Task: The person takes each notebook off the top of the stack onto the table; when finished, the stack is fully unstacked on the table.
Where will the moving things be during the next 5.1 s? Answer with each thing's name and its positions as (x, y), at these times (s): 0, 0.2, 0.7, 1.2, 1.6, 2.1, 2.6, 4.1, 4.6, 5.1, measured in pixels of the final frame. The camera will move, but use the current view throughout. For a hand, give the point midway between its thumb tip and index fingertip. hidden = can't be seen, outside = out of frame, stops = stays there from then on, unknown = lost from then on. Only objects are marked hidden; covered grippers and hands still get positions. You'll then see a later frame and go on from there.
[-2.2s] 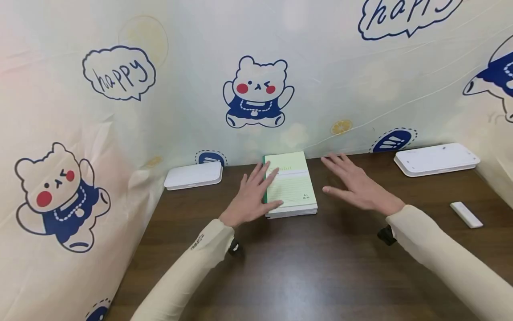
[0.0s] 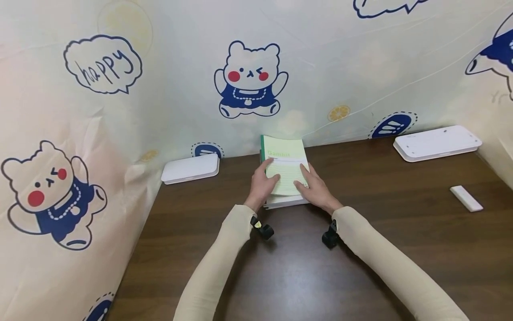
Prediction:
green notebook: (285, 165) (283, 163) (228, 168) (238, 178) (240, 182) stops
beige Gambit notebook: hidden hidden (285, 174) (285, 174) (285, 174) (285, 174) (285, 174) (309, 178) (346, 156) (335, 170)
left hand: (268, 165) (264, 165) (209, 171) (217, 179) (220, 185) (226, 178) (262, 170) (263, 172) unknown

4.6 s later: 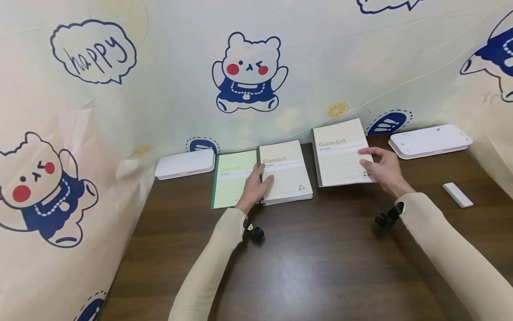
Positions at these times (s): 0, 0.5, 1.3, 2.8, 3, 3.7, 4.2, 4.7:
beige Gambit notebook: (344, 153) (333, 167) stops
beige Gambit notebook: (285, 170) (285, 170) (285, 170) (294, 167) (302, 164) (413, 173) (410, 183) (404, 191)
right hand: (353, 157) (342, 167) (313, 157) (301, 164) (312, 160) (423, 167) (422, 178) (415, 190)

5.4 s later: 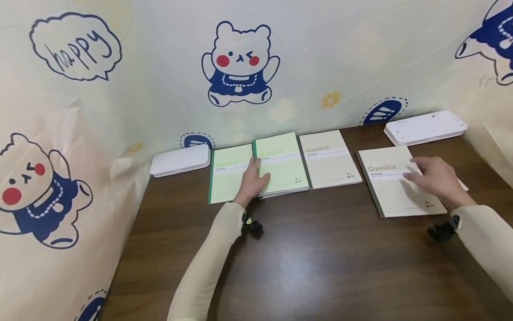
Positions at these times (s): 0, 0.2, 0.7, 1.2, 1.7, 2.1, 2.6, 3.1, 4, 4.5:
green notebook: (281, 163) (281, 163) (281, 163) (281, 163) (279, 162) (278, 162) (277, 160) (241, 168) (228, 238) (231, 239)
left hand: (257, 165) (257, 164) (257, 164) (257, 164) (257, 164) (256, 158) (258, 158) (219, 169) (202, 241) (206, 245)
right hand: (398, 167) (352, 147) (285, 165) unknown

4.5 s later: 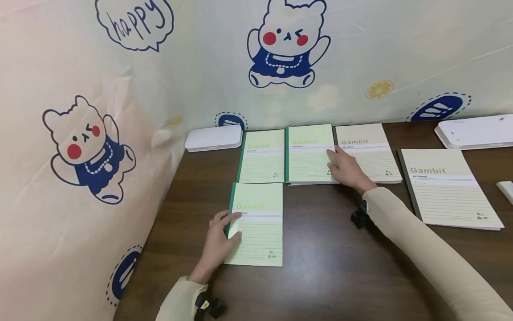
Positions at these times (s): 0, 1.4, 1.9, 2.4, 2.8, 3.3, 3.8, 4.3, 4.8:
green notebook: (311, 153) (311, 153) (311, 153) (312, 152) (311, 151) (266, 158) (200, 183) (205, 184) (208, 186)
left hand: (233, 224) (293, 156) (293, 155) (292, 147) (291, 147) (243, 156) (177, 181) (184, 184) (188, 187)

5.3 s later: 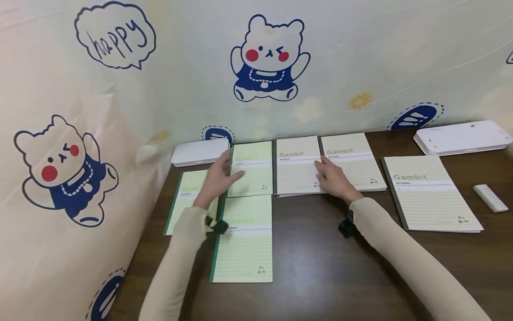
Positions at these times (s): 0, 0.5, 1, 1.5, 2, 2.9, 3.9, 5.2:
beige Gambit notebook: (299, 165) (299, 165) (299, 165) (300, 164) (306, 166) (327, 217) (307, 238) (307, 239)
left hand: (232, 161) (277, 168) (277, 169) (274, 166) (270, 166) stops
right hand: (310, 167) (310, 167) (307, 167) (308, 164) (315, 165) (338, 216) (315, 237) (300, 170)

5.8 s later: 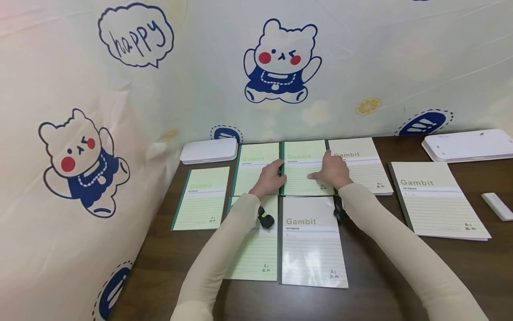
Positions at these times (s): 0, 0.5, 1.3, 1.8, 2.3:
green notebook: (305, 168) (318, 166) (384, 187) (393, 250) (388, 251)
right hand: (312, 165) (319, 165) (390, 188) (396, 247) (386, 244)

